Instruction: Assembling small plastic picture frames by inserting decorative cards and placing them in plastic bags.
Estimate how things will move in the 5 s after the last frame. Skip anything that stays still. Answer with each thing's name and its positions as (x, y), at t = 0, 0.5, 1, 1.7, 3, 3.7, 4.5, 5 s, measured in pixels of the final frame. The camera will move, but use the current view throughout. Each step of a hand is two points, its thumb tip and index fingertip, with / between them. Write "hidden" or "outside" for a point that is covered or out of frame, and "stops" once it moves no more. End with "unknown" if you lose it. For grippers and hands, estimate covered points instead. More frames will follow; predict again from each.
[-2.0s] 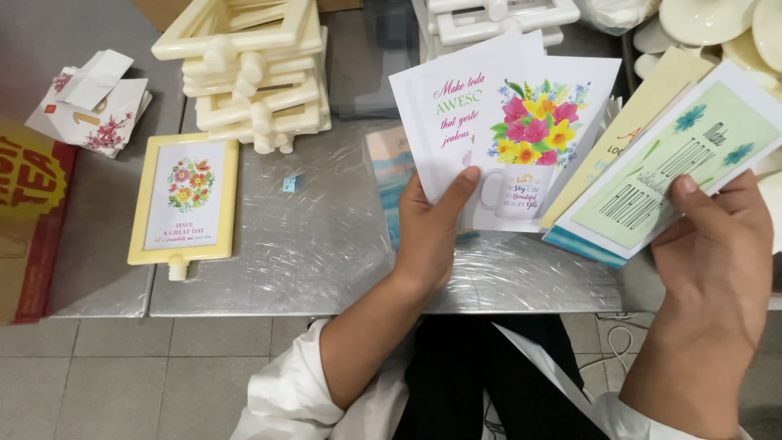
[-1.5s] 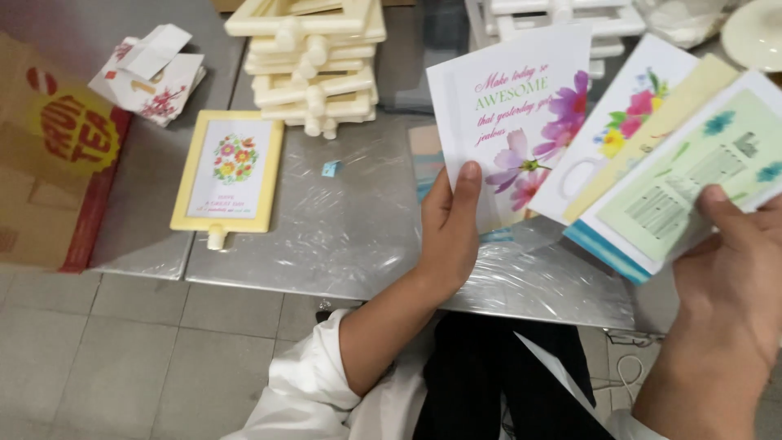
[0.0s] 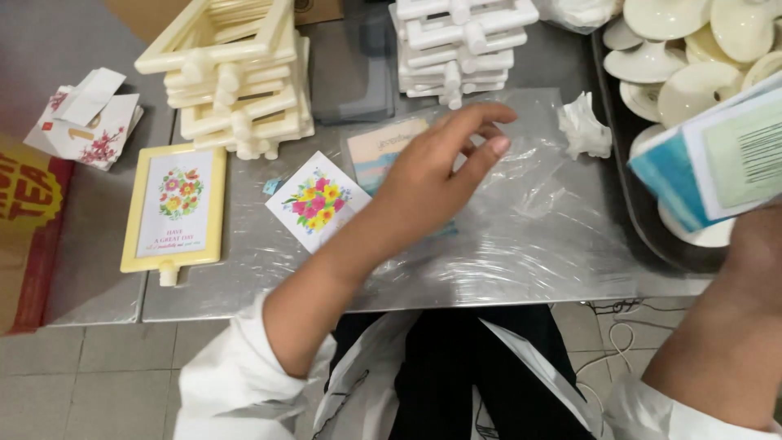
stack of decorative cards: (721, 159) (678, 220) (650, 141) (618, 209) (561, 202) (540, 218) (456, 201) (453, 155)
clear plastic bag: (519, 153) (534, 173) (524, 183) (589, 200) (562, 196) (544, 201) (509, 202) (477, 98)
left hand: (503, 144)/(515, 121) (541, 135)/(561, 144) (568, 149)/(551, 156) (580, 125)/(615, 129) (598, 130)/(629, 102) (633, 225)/(652, 154) (563, 250)/(595, 269) (407, 16)/outside
right hand: outside (656, 255)/(735, 244) (663, 151)/(699, 116) (624, 186)/(621, 172) (583, 185)/(578, 156) (549, 198)/(557, 209) (583, 189)/(575, 164) (586, 68)/(595, 28)

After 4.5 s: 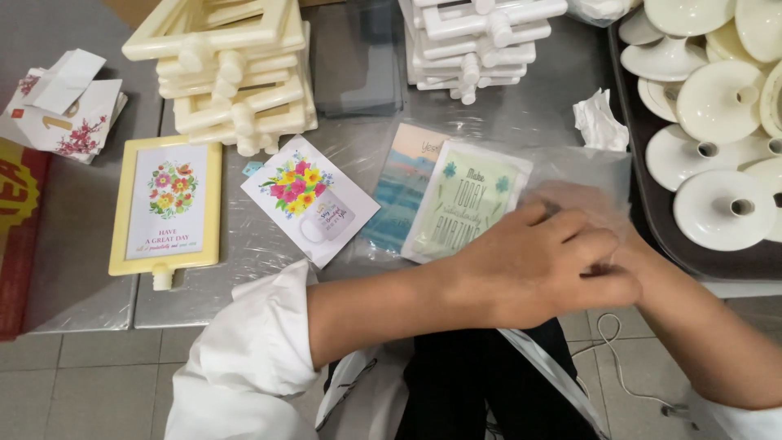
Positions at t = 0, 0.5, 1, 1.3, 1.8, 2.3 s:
stack of decorative cards: (468, 205) (469, 158) (471, 179) (476, 175) (481, 173) (482, 140)
clear plastic bag: (519, 205) (502, 99) (483, 103) (494, 182) (476, 193) (477, 158)
left hand: (580, 259)/(614, 280) (439, 8)/outside (416, 156)/(382, 57) (386, 170)/(434, 151) (376, 178)/(408, 196) (445, 193)/(422, 138)
right hand: (594, 192)/(587, 166) (618, 70)/(622, 25) outside/(600, 54) (582, 164)/(563, 142) (522, 190)/(545, 96) (518, 161)/(592, 43)

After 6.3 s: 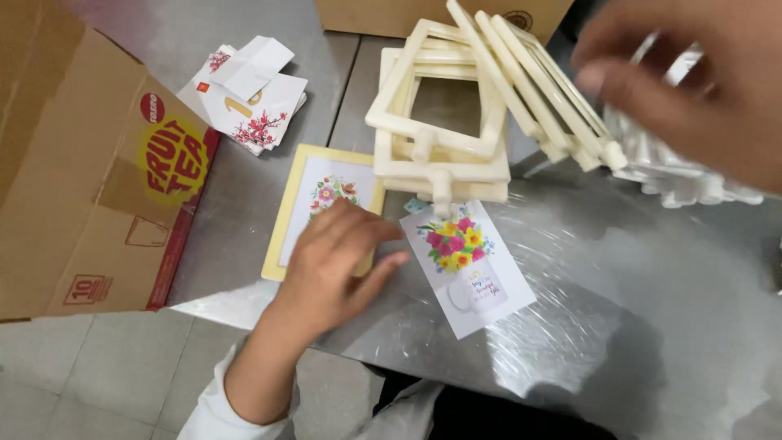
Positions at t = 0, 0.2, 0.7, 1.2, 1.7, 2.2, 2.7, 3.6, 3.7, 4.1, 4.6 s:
flower mug card: (466, 265) (461, 263) (496, 286) (580, 399) (626, 288) (613, 291) stops
cream plastic frame: (562, 86) (562, 86) (562, 86) (562, 86) (562, 86) (562, 86) (566, 57) (647, 170) (689, 250) (603, 332) (575, 350)
left hand: (407, 254)/(394, 234) (482, 370)/(464, 278) (547, 418)/(532, 319) outside (456, 163)/(454, 129) (403, 52)/(408, 53) (251, 122)/(247, 108) (567, 290)/(569, 237) (573, 322)/(583, 274) (548, 319)/(557, 305) (549, 314)/(548, 275)
right hand: (590, 68)/(581, 70) (554, 234)/(558, 205) (535, 286)/(523, 250) (618, 336)/(591, 273) (725, 269)/(713, 243) (622, 209)/(629, 151) (609, 118)/(595, 60) (697, 293)/(711, 246) (717, 311)/(698, 282) (677, 347)/(648, 372) (630, 350)/(626, 380)

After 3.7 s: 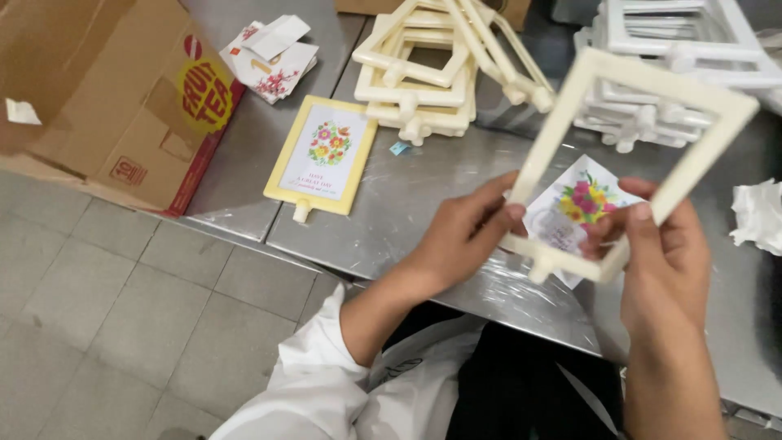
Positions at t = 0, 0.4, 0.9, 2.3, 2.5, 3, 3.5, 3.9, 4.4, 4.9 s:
flower mug card: (577, 218) (577, 218) (577, 218) (577, 218) (577, 218) (578, 202) (572, 197) (702, 175) (721, 178) (721, 178)
cream plastic frame: (626, 165) (560, 250) (533, 264) (503, 218) (466, 238) (428, 230) (428, 227) (423, 220) stops
left hand: (519, 211)/(530, 175) (503, 219)/(515, 214) (497, 200)/(500, 173) (438, 202)/(437, 187) (402, 203)/(408, 197) (360, 194)/(377, 187) (362, 195)/(377, 186) (360, 190)/(375, 184) (352, 195)/(364, 183) (349, 196)/(362, 185)
right hand: (639, 203)/(629, 187) (613, 246)/(594, 279) (580, 262)/(579, 294) (636, 233)/(607, 237) (650, 243)/(660, 232) (582, 223)/(657, 179) (616, 200)/(645, 173) (685, 212)/(745, 195) (537, 213)/(580, 177) (544, 215)/(577, 169)

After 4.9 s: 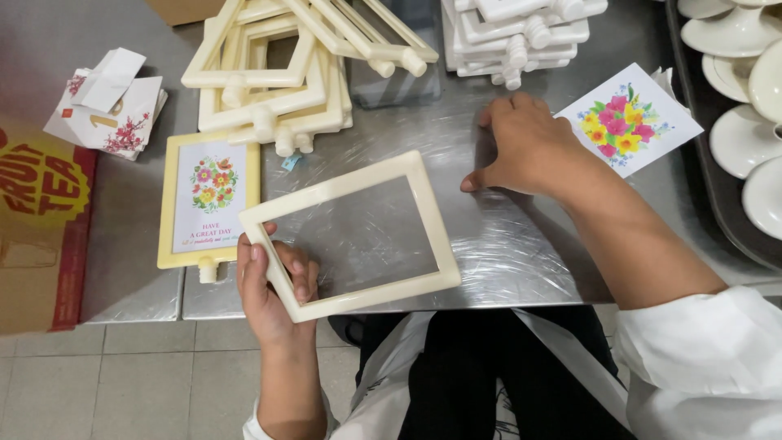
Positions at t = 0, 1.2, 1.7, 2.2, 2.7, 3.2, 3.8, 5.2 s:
cream plastic frame: (352, 237) (343, 214) (382, 209) (386, 211) (386, 211) (383, 209) (406, 216) (464, 208)
clear plastic sheet: (501, 177) (597, 146) (615, 164) (608, 164) (608, 163) (598, 176) (542, 200) (466, 207)
left hand: (256, 248)/(268, 228) (251, 239)/(263, 223) (283, 234)/(298, 218) (290, 235)/(302, 218) (291, 235)/(302, 217) (287, 235)/(298, 218) (309, 235)/(319, 219) (401, 225)/(387, 209)
right hand: (471, 186)/(488, 127) (630, 107)/(659, 76) (654, 167)/(676, 139) (651, 164)/(680, 139) (649, 164)/(680, 140) (620, 192)/(641, 163) (572, 214)/(575, 191) (515, 219)/(552, 156)

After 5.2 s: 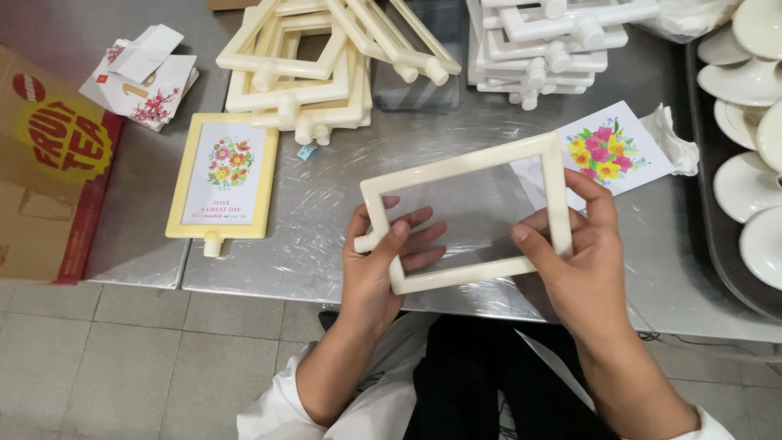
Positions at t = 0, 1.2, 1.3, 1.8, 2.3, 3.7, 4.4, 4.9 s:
flower mug card: (593, 159) (579, 163) (581, 161) (691, 137) (655, 141) (581, 199) (519, 220) (643, 200)
cream plastic frame: (468, 214) (418, 214) (418, 214) (419, 212) (421, 212) (420, 221) (424, 239) (415, 237)
clear plastic sheet: (470, 214) (418, 214) (418, 214) (419, 212) (421, 212) (420, 221) (424, 239) (415, 237)
left hand: (406, 223)/(394, 206) (335, 215)/(348, 205) (335, 215)/(347, 205) (337, 220)/(346, 205) (340, 221)/(346, 207) (335, 231)/(348, 208) (322, 252)/(366, 206) (308, 250)/(352, 210)
right hand: (516, 230)/(558, 175) (591, 140)/(646, 134) (601, 132)/(639, 127) outside (771, 167)/outside (657, 170)/(677, 165) (584, 192)/(594, 172) (704, 191)/(719, 180)

